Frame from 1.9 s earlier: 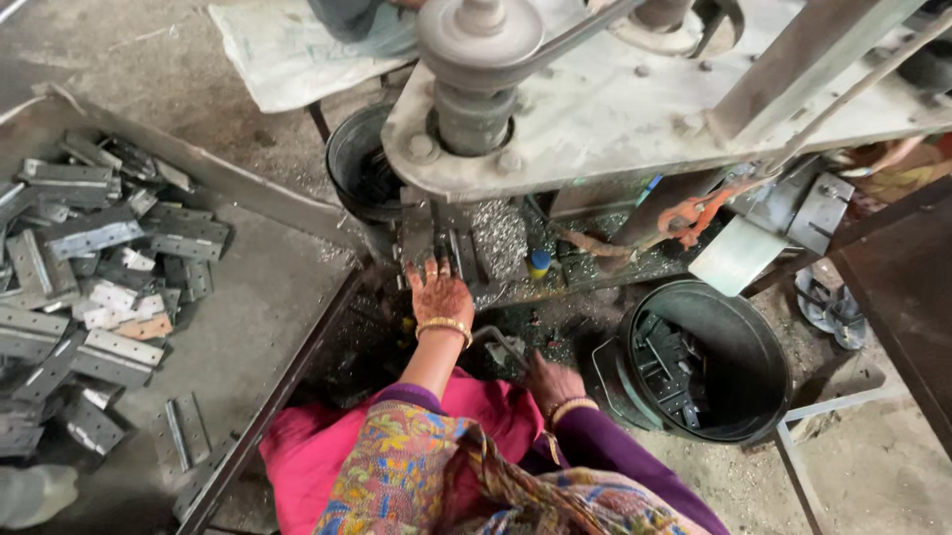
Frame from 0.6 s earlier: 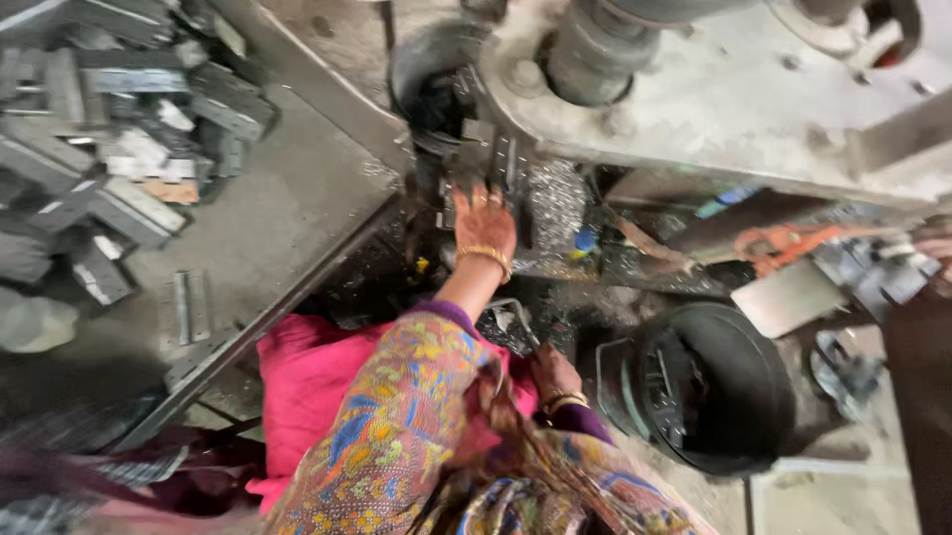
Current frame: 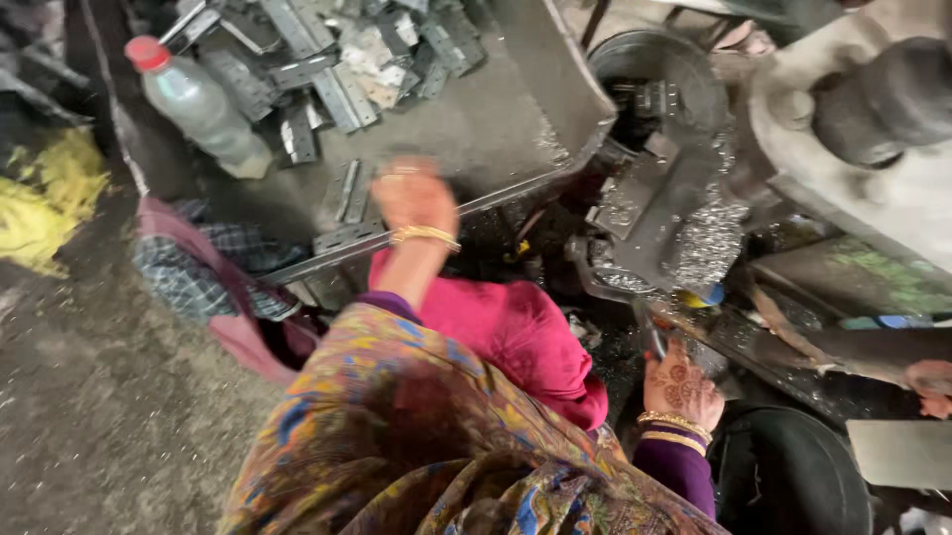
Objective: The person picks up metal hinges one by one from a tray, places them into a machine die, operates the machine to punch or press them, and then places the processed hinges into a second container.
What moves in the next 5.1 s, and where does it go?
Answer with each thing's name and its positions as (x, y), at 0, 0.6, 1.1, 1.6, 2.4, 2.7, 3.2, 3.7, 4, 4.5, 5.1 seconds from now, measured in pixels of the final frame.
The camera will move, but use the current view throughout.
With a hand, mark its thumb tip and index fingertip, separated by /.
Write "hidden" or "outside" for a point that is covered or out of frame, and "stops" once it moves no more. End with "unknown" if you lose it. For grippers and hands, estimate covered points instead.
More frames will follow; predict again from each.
bent metal machine lever: (652, 330) (656, 318) (650, 321) (627, 317) (627, 319) (619, 334) (658, 328) (655, 314) (620, 343) (620, 330) (607, 331)
steel hinge: (347, 192) (465, 162) (650, 231) (661, 203) (675, 177) (685, 173) (690, 208) (662, 217) (660, 217) (668, 190) (676, 165)
left hand: (431, 190)/(424, 180) (461, 165)/(457, 145) (638, 241)/(628, 230) (639, 235)/(637, 223) (647, 213)/(648, 195) (656, 216)/(656, 195) (668, 248)/(679, 234) (632, 245)/(628, 236) (637, 239)/(631, 234) (642, 225)/(636, 219) (647, 209)/(645, 195)
right hand: (647, 357)/(674, 345) (651, 345)/(673, 334) (652, 344)/(666, 333) (619, 364)/(636, 358) (616, 364)/(639, 353) (607, 362)/(633, 346) (650, 347)/(669, 338) (650, 345)/(670, 333) (609, 375)/(625, 368) (616, 369)/(629, 369) (605, 364)/(617, 361)

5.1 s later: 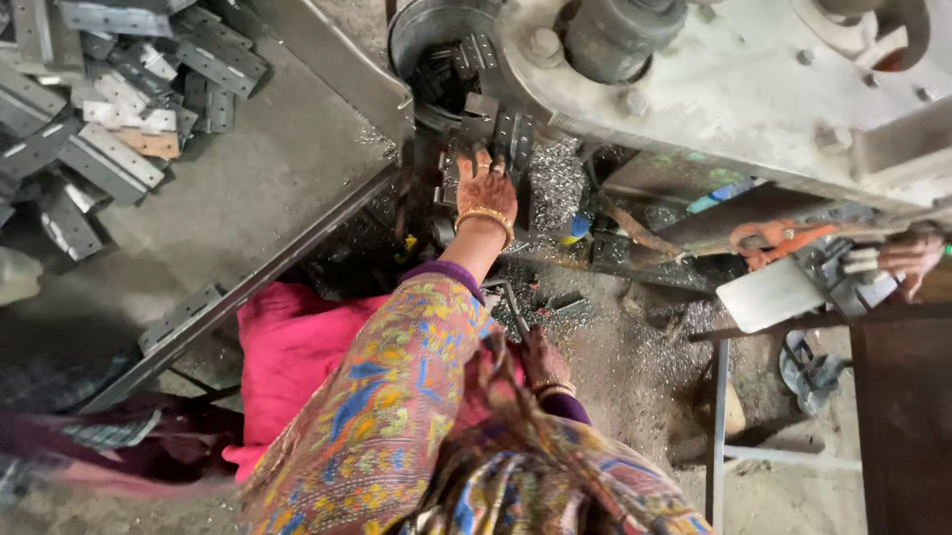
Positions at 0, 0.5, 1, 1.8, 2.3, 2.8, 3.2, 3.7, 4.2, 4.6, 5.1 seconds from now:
bent metal machine lever: (516, 312) (535, 307) (538, 305) (584, 341) (584, 341) (539, 298) (535, 300) (534, 307) (516, 314) (513, 323) (520, 314)
steel hinge: (180, 318) (180, 318) (222, 274) (498, 285) (517, 272) (509, 219) (519, 206) (519, 192) (508, 166) (513, 163) (525, 167)
left hand: (506, 189)/(501, 176) (406, 202)/(404, 196) (231, 277)/(208, 253) (474, 286)/(480, 259) (493, 282)/(495, 264) (502, 238)/(496, 212) (503, 242)/(497, 233) (506, 225)/(502, 211) (499, 201)/(495, 187) (501, 199)/(500, 183) (501, 188)/(493, 169)
right hand: (527, 343)/(538, 335) (540, 332)/(555, 316) (543, 332)/(562, 321) (486, 325)/(514, 275) (513, 308)/(532, 267) (552, 290)/(567, 258) (553, 333)/(561, 325) (537, 339)/(555, 323) (529, 340)/(545, 327) (531, 343)/(540, 339) (529, 346)/(535, 337)

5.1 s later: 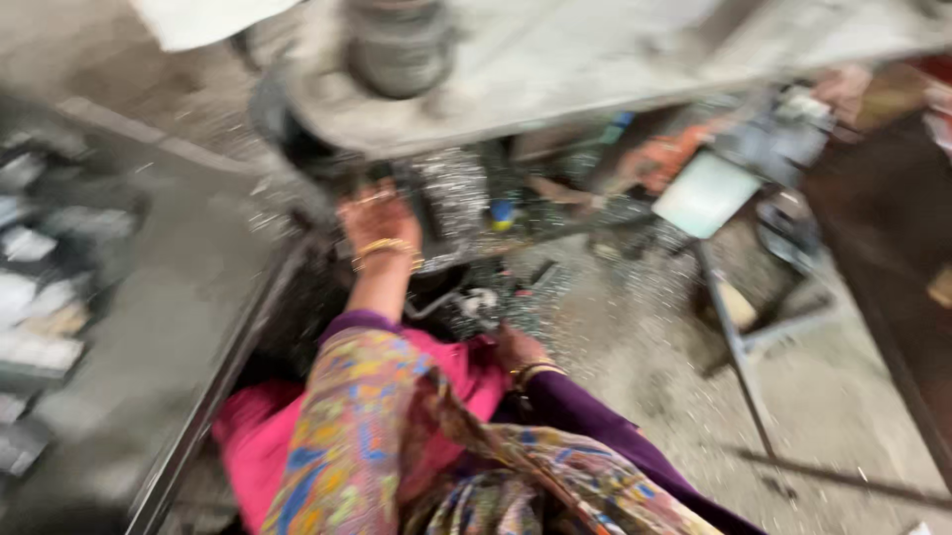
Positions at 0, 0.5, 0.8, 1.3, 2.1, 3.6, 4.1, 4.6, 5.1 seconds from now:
bent metal machine lever: (473, 315) (456, 291) (453, 299) (483, 318) (480, 312) (488, 297) (490, 290) (466, 283) (463, 290)
steel hinge: (399, 186) (410, 226) (390, 235) (405, 211) (401, 191) hidden hidden hidden hidden
steel hinge: hidden hidden hidden hidden hidden hidden (203, 240) (189, 299) (394, 230)
steel hinge: (68, 233) (68, 233) (68, 233) (68, 233) (68, 233) (70, 254) (208, 326) stops
left hand: (394, 212)/(382, 197) (407, 247)/(401, 232) (391, 238)/(382, 231) (409, 242)/(404, 231) (408, 234)/(402, 223) (172, 242)/(129, 231) (218, 252)/(201, 237) (190, 314)/(168, 308) (380, 245)/(376, 234)
right hand: (494, 341)/(498, 329) (482, 327)/(481, 287) (475, 314)/(475, 290) (504, 341)/(512, 329) (501, 342)/(509, 326) (503, 300)/(512, 275) (512, 296)/(524, 280) (482, 284)/(502, 274) (483, 310)/(494, 284)

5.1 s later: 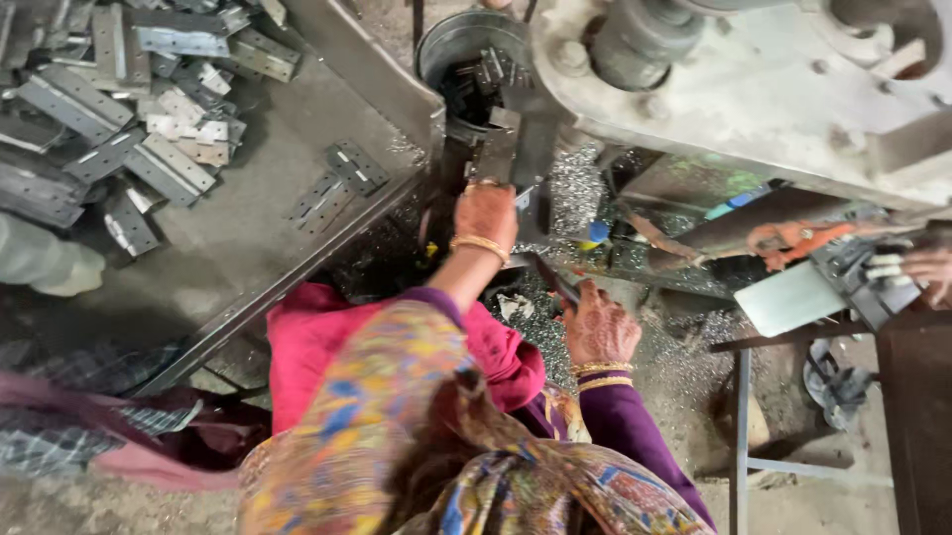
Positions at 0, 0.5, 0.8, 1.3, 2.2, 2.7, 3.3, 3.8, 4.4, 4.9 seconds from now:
bent metal machine lever: (555, 279) (541, 314) (547, 297) (536, 321) (564, 300) (559, 294) (545, 321) (548, 303) (547, 318) (557, 285)
steel hinge: (516, 199) (528, 188) (532, 175) (533, 167) (546, 246) (533, 218) (528, 202) (541, 167) (551, 158) hidden
left hand: (499, 206)/(497, 196) (522, 220)/(513, 212) (522, 215)/(518, 204) (522, 199)/(519, 186) (535, 255)/(541, 237) (526, 244)/(523, 236) (522, 225)/(516, 216) (528, 207)/(519, 201) (535, 201)/(532, 185) (439, 185)/(439, 166)
right hand: (565, 304)/(585, 287) (549, 344)/(565, 332) (557, 345)/(572, 339) (546, 350)/(560, 343) (570, 323)/(586, 312) (570, 322)/(585, 308) (559, 350)/(570, 343) (557, 345)/(570, 337) (547, 348)/(555, 332) (571, 312)/(589, 295)

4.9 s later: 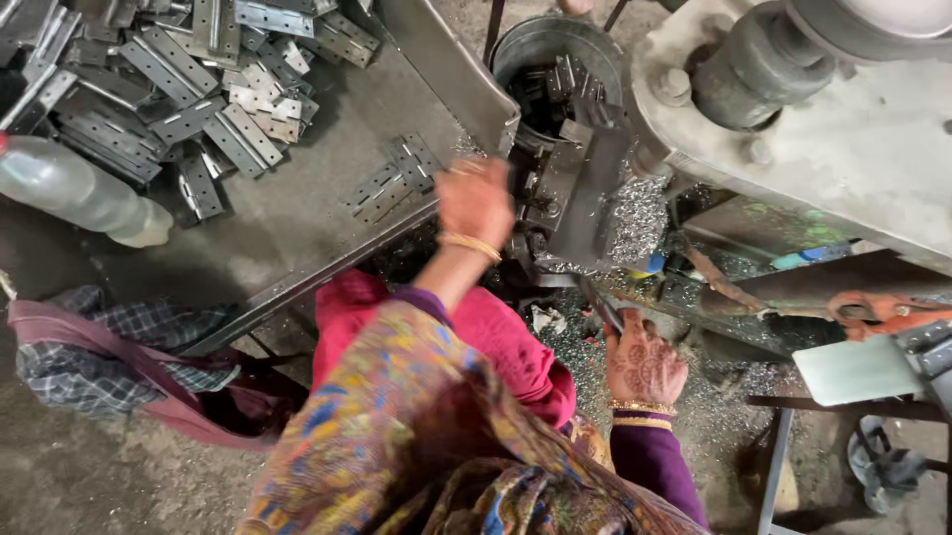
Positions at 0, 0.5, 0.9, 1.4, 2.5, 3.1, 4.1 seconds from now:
bent metal machine lever: (598, 302) (606, 303) (608, 307) (581, 315) (564, 331) (572, 318) (588, 318)
steel hinge: (416, 159) (425, 163) (586, 225) (589, 193) (588, 180) (602, 153) (581, 213)
left hand: (494, 184)/(496, 165) (412, 157)/(406, 145) (586, 260)/(587, 245) (576, 233)/(570, 219) (577, 212)/(576, 195) (582, 202)/(584, 182) (569, 244)/(562, 241)
right hand: (609, 332)/(630, 317) (612, 324)/(636, 308) (605, 335)/(631, 308) (580, 352)/(594, 354) (572, 365)/(586, 359) (577, 361)/(590, 351) (597, 349)/(612, 339)

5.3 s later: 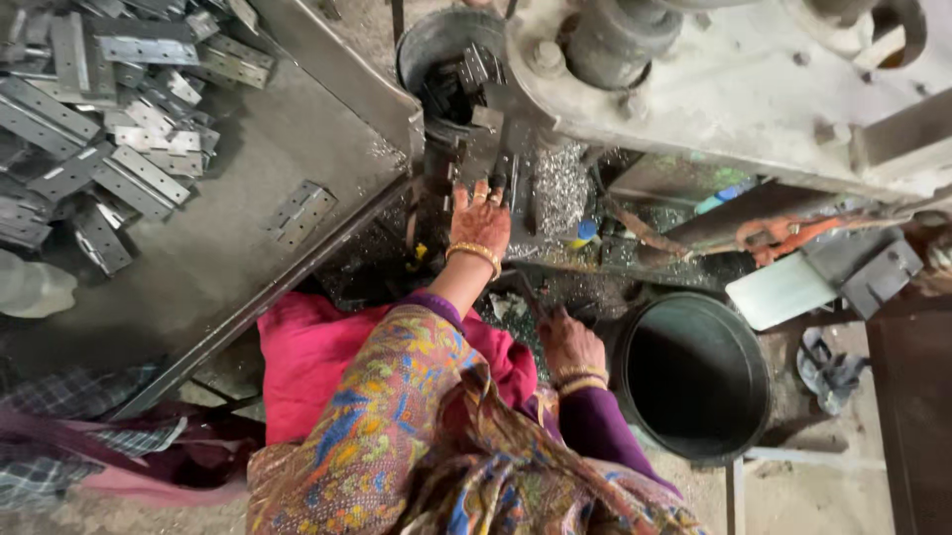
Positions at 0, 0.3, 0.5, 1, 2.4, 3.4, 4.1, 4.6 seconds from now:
bent metal machine lever: (531, 297) (526, 314) (517, 312) (527, 314) (537, 288) (516, 318) (526, 310) (532, 322)
steel hinge: (509, 178) (503, 176) (502, 160) (514, 150) hidden hidden hidden hidden
steel hinge: (300, 214) (300, 214) (300, 214) (300, 214) (411, 192) (484, 194) (502, 181) (513, 163)
left hand: (496, 215)/(494, 207) (497, 205)/(491, 197) (500, 201)/(496, 189) (512, 199)/(511, 183) (440, 215)/(435, 208) (499, 220)/(488, 206) (502, 207)/(496, 201) (509, 188)/(507, 175)
right hand: (533, 329)/(548, 317) (531, 339)/(545, 326) (527, 339)/(540, 326) (528, 342)/(540, 329) (546, 312)/(568, 298) (523, 342)/(537, 337) (534, 345)/(548, 340) (531, 345)/(545, 339)

